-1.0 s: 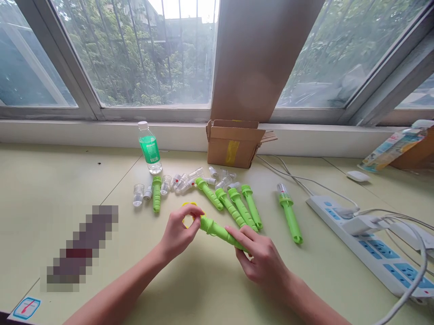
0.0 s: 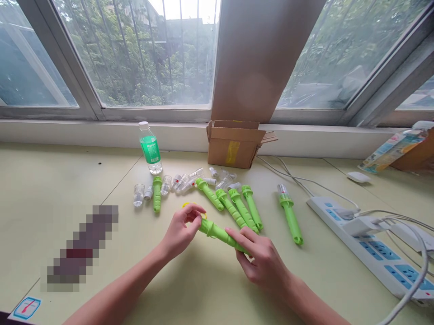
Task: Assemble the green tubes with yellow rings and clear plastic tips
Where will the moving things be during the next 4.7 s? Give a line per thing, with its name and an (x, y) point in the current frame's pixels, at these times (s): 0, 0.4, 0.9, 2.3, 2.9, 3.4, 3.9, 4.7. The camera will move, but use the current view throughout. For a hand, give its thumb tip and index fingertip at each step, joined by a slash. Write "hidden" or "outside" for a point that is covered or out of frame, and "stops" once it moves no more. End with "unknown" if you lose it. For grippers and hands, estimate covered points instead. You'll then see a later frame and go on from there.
left hand: (203, 217)/(206, 215) (203, 217)/(207, 217) (205, 218)/(206, 220) (204, 216)/(204, 211) (208, 220)/(207, 212) (209, 219)/(207, 217) (214, 231)/(204, 219) (215, 230)/(203, 225)

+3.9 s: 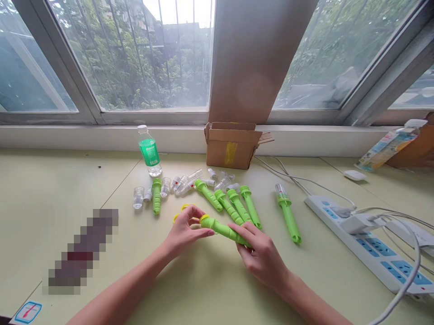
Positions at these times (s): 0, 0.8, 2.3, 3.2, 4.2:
right hand: (244, 242)/(228, 228) (237, 242)/(226, 227) stops

